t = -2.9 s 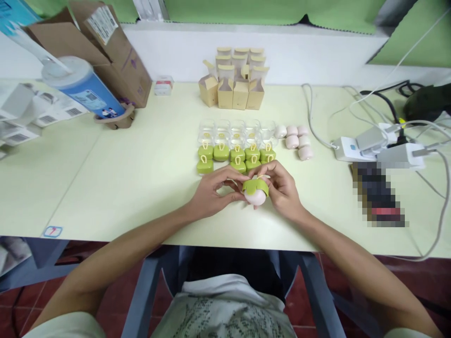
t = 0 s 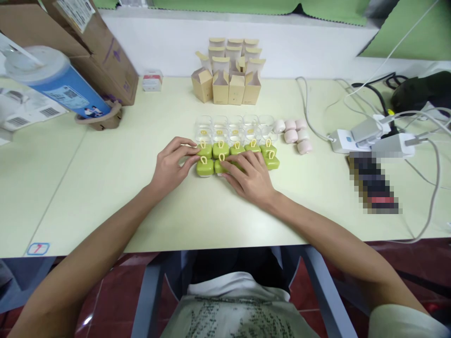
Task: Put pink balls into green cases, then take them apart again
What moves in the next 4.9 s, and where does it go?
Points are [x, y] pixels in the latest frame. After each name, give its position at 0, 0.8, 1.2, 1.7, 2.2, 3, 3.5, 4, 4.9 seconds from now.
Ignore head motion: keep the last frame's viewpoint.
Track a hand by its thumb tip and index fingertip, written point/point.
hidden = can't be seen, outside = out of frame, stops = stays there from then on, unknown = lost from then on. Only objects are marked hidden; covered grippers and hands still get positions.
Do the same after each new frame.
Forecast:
left hand: [197, 156]/[199, 155] [203, 162]/[201, 155] [210, 178]/[207, 157] [200, 162]/[201, 151] [210, 118]/[213, 119] [208, 125]/[217, 130] [205, 122]/[215, 114] [203, 105]/[214, 105] [240, 155]/[237, 155]
right hand: [223, 173]/[220, 166] [224, 171]/[220, 167] [225, 170]/[219, 166] [225, 169]/[218, 164] [240, 165]/[233, 163] [237, 169]/[229, 169] [237, 167]/[230, 168] [295, 127]/[287, 123] [290, 132]/[285, 133]

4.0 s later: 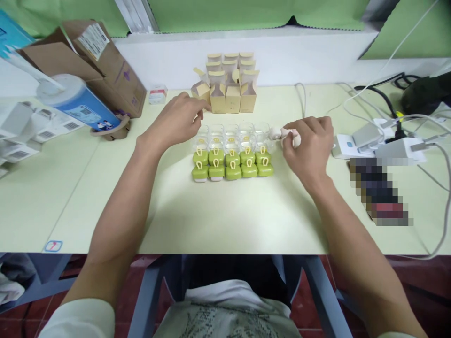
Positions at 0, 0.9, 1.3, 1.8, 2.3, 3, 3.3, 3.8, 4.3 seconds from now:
green case with yellow loop: [233, 159] [234, 161] [234, 172] [240, 200] [235, 194] [240, 175] [243, 163] [218, 171] [223, 179]
pale pinkish-white ball: [275, 133] [275, 133] [275, 133] [279, 130] [285, 126] [292, 129] [284, 132] [238, 169] [238, 177]
green case with yellow loop: [233, 172] [233, 172] [232, 184] [233, 218] stops
left hand: [197, 117]/[209, 116] [233, 163]/[231, 163] [229, 173]/[226, 177] [237, 203]/[228, 203] [229, 191]/[242, 189] [237, 190]/[243, 186] [244, 178]/[251, 155] [212, 179]/[219, 155] [218, 184]/[227, 164]
right hand: [288, 135]/[280, 130] [286, 139]/[282, 140] [290, 136]/[285, 134] [280, 144]/[270, 128] [288, 130]/[281, 114] [291, 135]/[284, 118] [278, 142]/[273, 126] [242, 180]/[246, 159] [244, 182]/[238, 169]

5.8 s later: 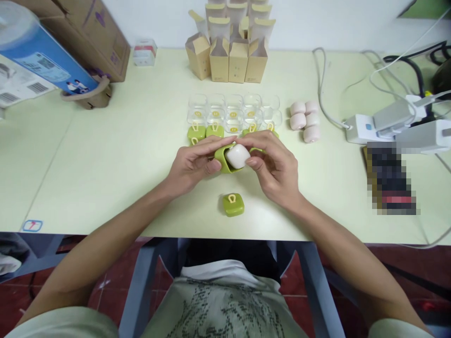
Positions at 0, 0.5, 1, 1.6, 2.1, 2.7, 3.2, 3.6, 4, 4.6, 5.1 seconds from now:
green case with yellow loop: [225, 159] [228, 160] [227, 161] [232, 164] [230, 164] [261, 136] [231, 164] [231, 167] [231, 162] [249, 127] [237, 135]
pale pinkish-white ball: [237, 156] [231, 149] [226, 156] [232, 162] [231, 161] [251, 132] [222, 169] [221, 171] [227, 157] [236, 135] hidden
left hand: [225, 170]/[235, 142] [234, 178]/[230, 142] [239, 182]/[230, 149] [241, 181]/[239, 154] [240, 182]/[234, 154] [233, 176]/[232, 151] [232, 189]/[227, 150] [240, 190]/[237, 147] [223, 165]/[242, 153] [178, 107]/[188, 107] [188, 129]/[193, 128]
right hand: [246, 159]/[233, 147] [239, 161]/[232, 140] [240, 166]/[228, 151] [244, 167]/[231, 154] [242, 169]/[231, 152] [249, 152]/[260, 119] [245, 166]/[243, 161] [244, 165]/[245, 164] [236, 180]/[236, 148] [241, 140]/[239, 109] [233, 142]/[224, 131]

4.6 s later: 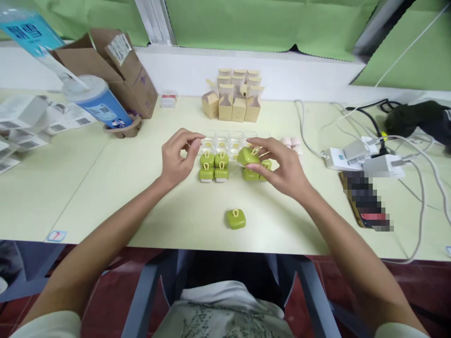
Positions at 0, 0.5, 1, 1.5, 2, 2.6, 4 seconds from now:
green case with yellow loop: [249, 157] [238, 161] stops
left hand: [201, 143]/[205, 141] [202, 156]/[205, 154] [204, 157]/[205, 159] [203, 157]/[201, 150] stops
right hand: [244, 166]/[242, 145] [236, 166]/[229, 157] [233, 167]/[228, 160] [239, 155]/[231, 159] [239, 155]/[233, 161] [236, 163]/[235, 158] [242, 136]/[234, 133]

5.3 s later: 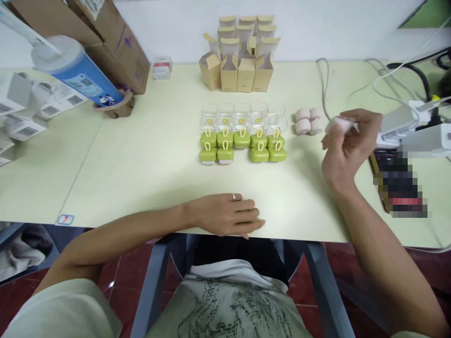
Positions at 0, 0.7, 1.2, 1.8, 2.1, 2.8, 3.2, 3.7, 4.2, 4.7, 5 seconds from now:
green case with yellow loop: hidden [241, 171] [241, 180] [242, 183] [239, 182] [251, 181] [255, 182] [254, 181] [255, 182] [253, 173] [269, 158]
pink ball: [341, 125] [263, 169] [256, 178] [252, 179] [247, 179] [242, 180] [245, 182] [246, 182] [248, 183] [244, 174] [258, 156]
left hand: [248, 242]/[258, 226] [248, 188]/[244, 160] [248, 193]/[252, 168] [250, 199]/[251, 170] [253, 198]/[248, 168] [253, 191]/[246, 173] [252, 189]/[251, 176] [253, 194]/[249, 176] [256, 195]/[250, 177] [250, 189]/[248, 165] [245, 183]/[253, 173]
right hand: [338, 124]/[338, 120] [266, 179]/[262, 157] [260, 182]/[255, 168] [254, 185]/[252, 170] [252, 192]/[246, 168] [251, 187]/[251, 178] [256, 186]/[252, 180] [254, 187]/[250, 182] [253, 190]/[252, 178] [245, 192]/[245, 163] [257, 173]/[265, 148]

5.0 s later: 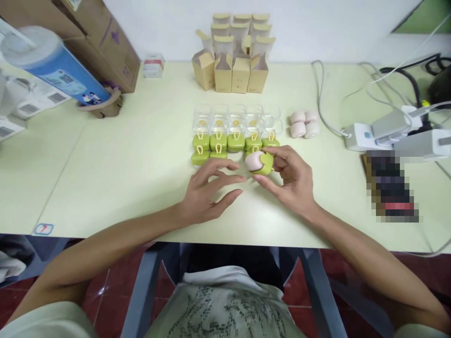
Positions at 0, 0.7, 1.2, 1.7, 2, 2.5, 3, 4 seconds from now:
green case with yellow loop: [264, 164] [274, 155] [237, 161] stops
pink ball: [254, 161] [264, 159] hidden hidden hidden [236, 167] stops
green case with yellow loop: [254, 144] [254, 144] [254, 144] [254, 144] [254, 144] [254, 144] [254, 144] [262, 150]
left hand: [240, 190]/[248, 180] [188, 140]/[194, 140] [207, 158]/[207, 151] [213, 167]/[210, 157] [213, 166]/[211, 157] [213, 166]/[211, 149] [210, 159]/[208, 149] [199, 149]/[203, 145]
right hand: [252, 179]/[260, 153] [270, 173]/[277, 143] [246, 163]/[232, 157] [240, 162]/[232, 158] [238, 162]/[234, 158] [245, 162]/[237, 151] [244, 159]/[239, 155] [246, 172]/[253, 159]

